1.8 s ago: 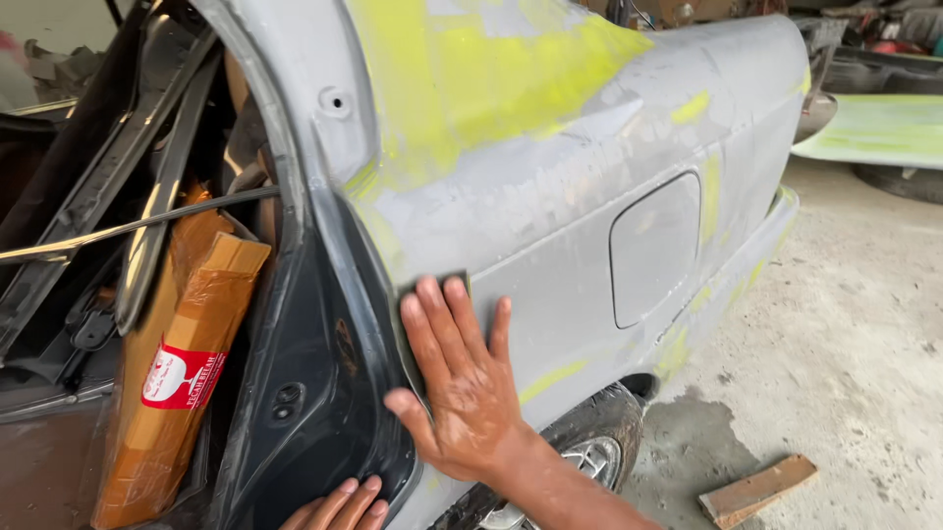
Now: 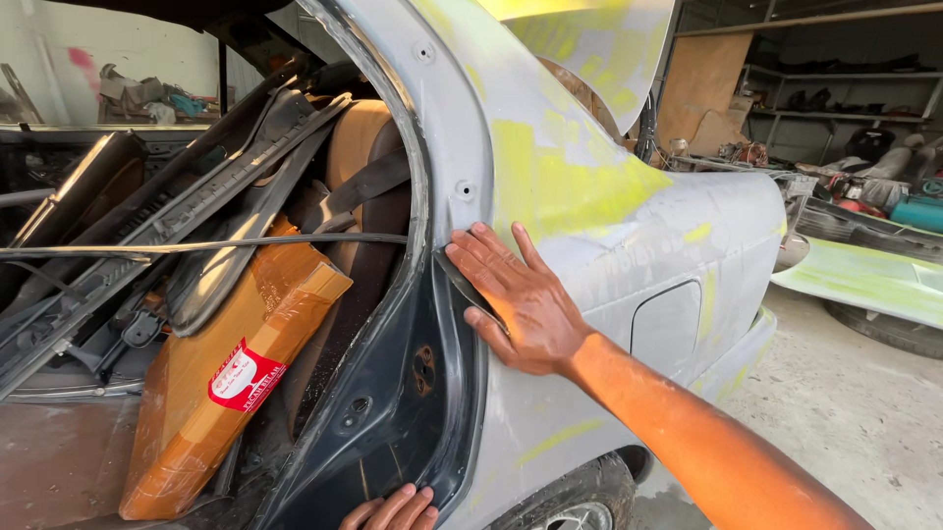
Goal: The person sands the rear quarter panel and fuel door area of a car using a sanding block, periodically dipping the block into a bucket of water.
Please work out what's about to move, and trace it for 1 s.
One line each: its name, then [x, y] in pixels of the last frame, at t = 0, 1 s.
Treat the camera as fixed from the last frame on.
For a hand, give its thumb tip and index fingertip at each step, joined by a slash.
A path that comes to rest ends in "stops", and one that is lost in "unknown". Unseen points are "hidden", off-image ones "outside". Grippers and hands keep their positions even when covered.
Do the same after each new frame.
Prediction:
dark sandpaper-wrapped sanding block: [469, 280] [462, 495]
right hand: [472, 329]/[453, 265] outside/[462, 486]

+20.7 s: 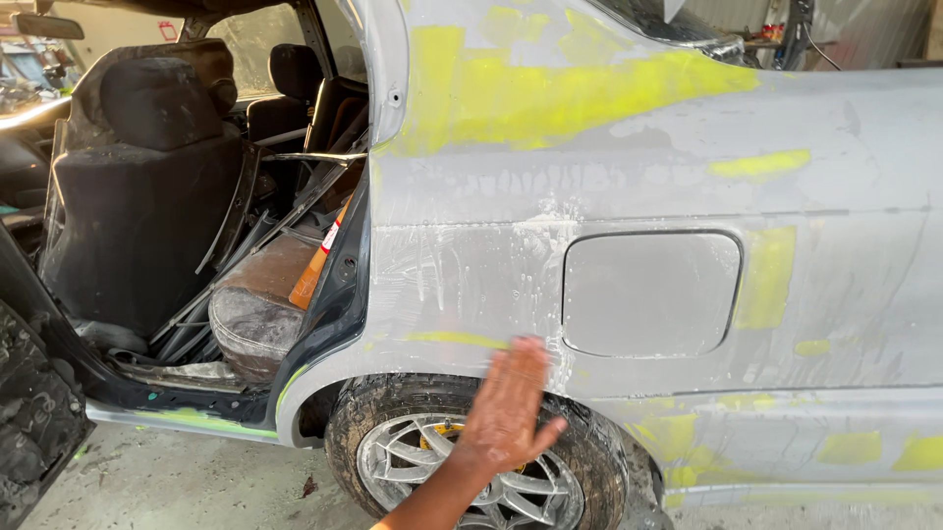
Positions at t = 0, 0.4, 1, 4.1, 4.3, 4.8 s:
dark sandpaper-wrapped sanding block: hidden hidden [529, 363] [383, 318] [376, 278] [361, 248]
left hand: [562, 425]/[540, 360] [435, 414]/[432, 353] [366, 385]/[367, 355] [368, 368]/[363, 355] [369, 368]/[360, 352] unknown

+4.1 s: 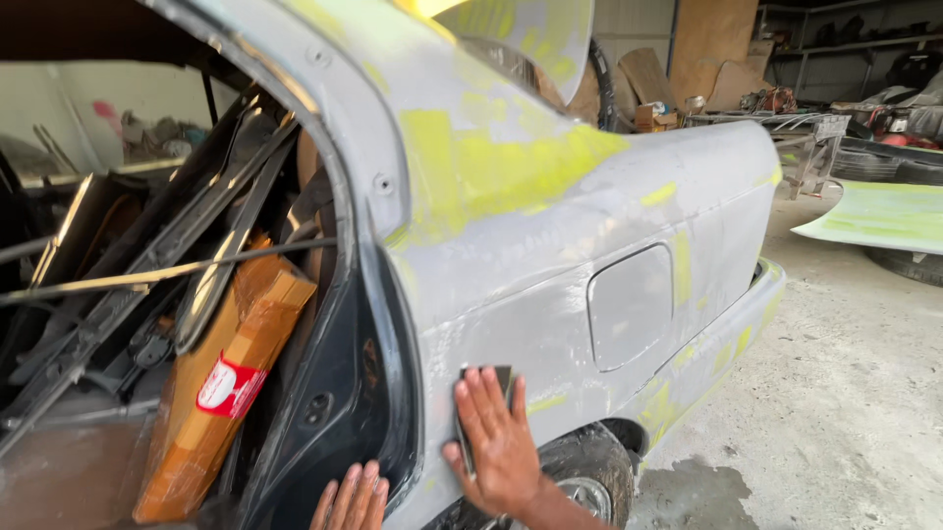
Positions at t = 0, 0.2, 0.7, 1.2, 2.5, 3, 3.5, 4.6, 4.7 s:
dark sandpaper-wrapped sanding block: [483, 406] [458, 366] [442, 337] [416, 288] hidden hidden [632, 443] [601, 257] [625, 281]
right hand: [446, 441]/[463, 381] [427, 414]/[435, 352] [412, 390]/[417, 321] [398, 340]/[389, 273] unknown

